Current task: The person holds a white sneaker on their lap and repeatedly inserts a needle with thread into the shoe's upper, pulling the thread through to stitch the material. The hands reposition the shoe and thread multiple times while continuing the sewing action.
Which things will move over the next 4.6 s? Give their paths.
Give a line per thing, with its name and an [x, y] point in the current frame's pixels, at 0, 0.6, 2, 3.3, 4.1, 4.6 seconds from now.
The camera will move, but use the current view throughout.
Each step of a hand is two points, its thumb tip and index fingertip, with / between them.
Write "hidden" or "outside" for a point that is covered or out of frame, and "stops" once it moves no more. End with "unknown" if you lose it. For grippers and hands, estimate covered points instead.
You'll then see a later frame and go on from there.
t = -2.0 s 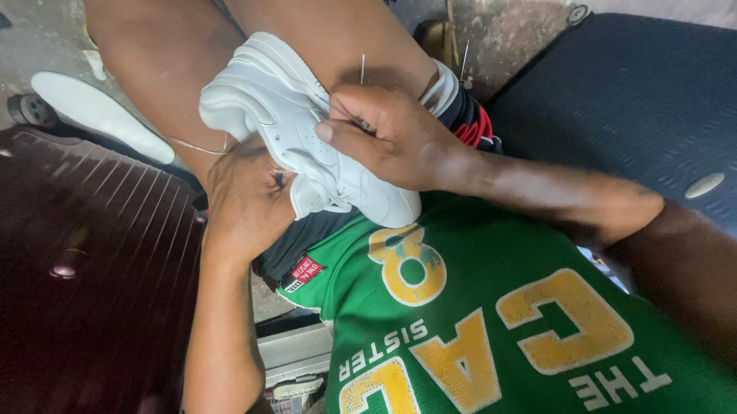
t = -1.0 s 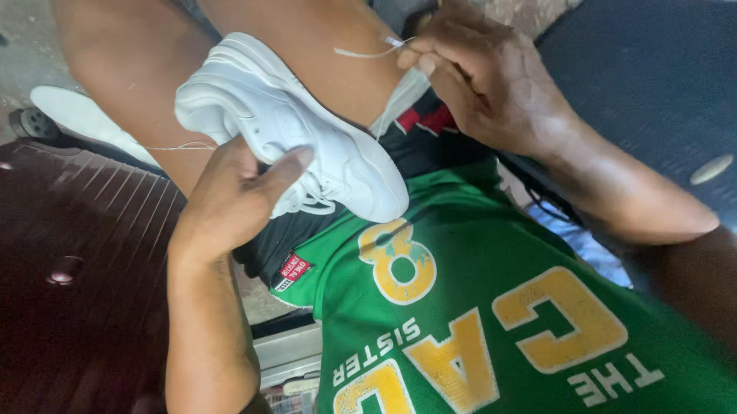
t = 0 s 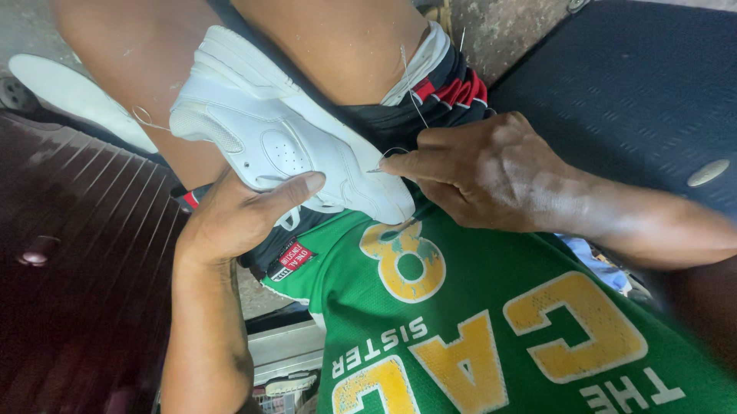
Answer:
white sneaker: [288, 129] [299, 122] [297, 125] [300, 123] [306, 117] [298, 117]
stitching awl with wooden handle: [385, 170] [395, 144] [391, 143] hidden [388, 142] [386, 142]
white thread: [147, 118] [160, 133] [174, 142] [169, 121] stops
left hand: [315, 183]/[319, 166] [336, 152]/[336, 153] [115, 170]/[84, 152] [292, 139]/[295, 129] [307, 159]/[311, 123] [306, 156]/[306, 129]
right hand: [418, 179]/[388, 159] [425, 166]/[409, 148] [402, 146]/[406, 137] [366, 176]/[347, 127] [401, 155]/[402, 135] [406, 151]/[396, 136]

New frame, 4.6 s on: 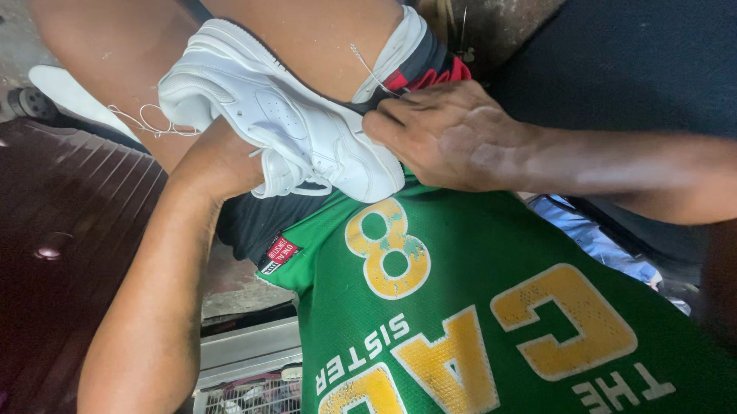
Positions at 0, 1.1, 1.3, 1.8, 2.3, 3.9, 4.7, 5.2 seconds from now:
white sneaker: [286, 113] [288, 108] [285, 111] [286, 113] [272, 104] [235, 125] [276, 121] [273, 122]
stitching awl with wooden handle: [366, 132] [412, 69] [415, 69] [413, 84] hidden hidden [390, 122] [383, 125]
white thread: [157, 122] [150, 127] [150, 130] [399, 118] [395, 119] [327, 87] [359, 59] [179, 124]
left hand: [296, 151]/[295, 125] [298, 139]/[296, 103] [295, 137]/[293, 114] [227, 156]/[217, 111] [372, 109]/[363, 109] [378, 164]/[289, 23] [241, 148]/[225, 128] [133, 121]/[112, 176]
right hand: [388, 140]/[376, 125] [400, 116]/[438, 55] [422, 85]/[466, 55] [423, 94]/[472, 74] [411, 134]/[438, 107] [427, 79]/[388, 44] [371, 175]/[349, 108] [352, 179]/[337, 119]

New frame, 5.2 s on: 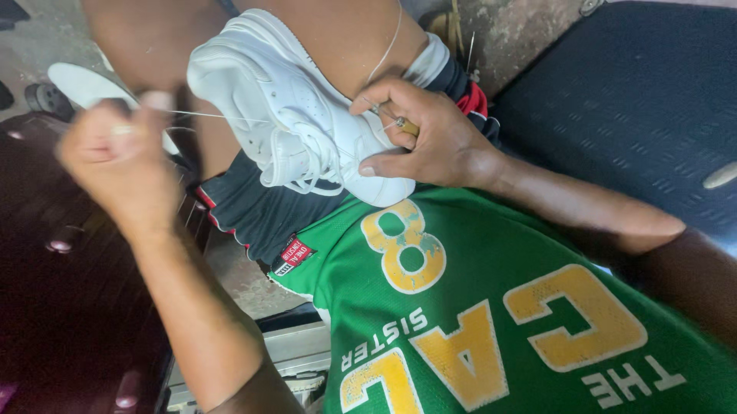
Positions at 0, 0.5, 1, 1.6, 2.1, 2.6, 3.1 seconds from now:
white sneaker: [299, 113] [301, 112] [302, 112] [303, 105] [305, 101] [302, 102] [322, 98]
stitching awl with wooden handle: [401, 122] [407, 127] [429, 122] [425, 109] [396, 86] [345, 60] [360, 34]
white thread: [201, 114] [197, 119] [169, 90] [166, 85] [172, 79] [172, 87] [196, 72]
left hand: [159, 107]/[133, 158] [102, 105]/[87, 112] [296, 138]/[285, 117] [280, 125]/[249, 133] [315, 148]/[308, 129] [315, 144]/[314, 128] [296, 129]/[292, 110]
right hand: [368, 171]/[358, 114] [374, 167]/[364, 109] [423, 170]/[394, 76] [406, 139]/[414, 120] [375, 98]/[382, 116] [323, 69]/[350, 94] [347, 57]/[364, 80]

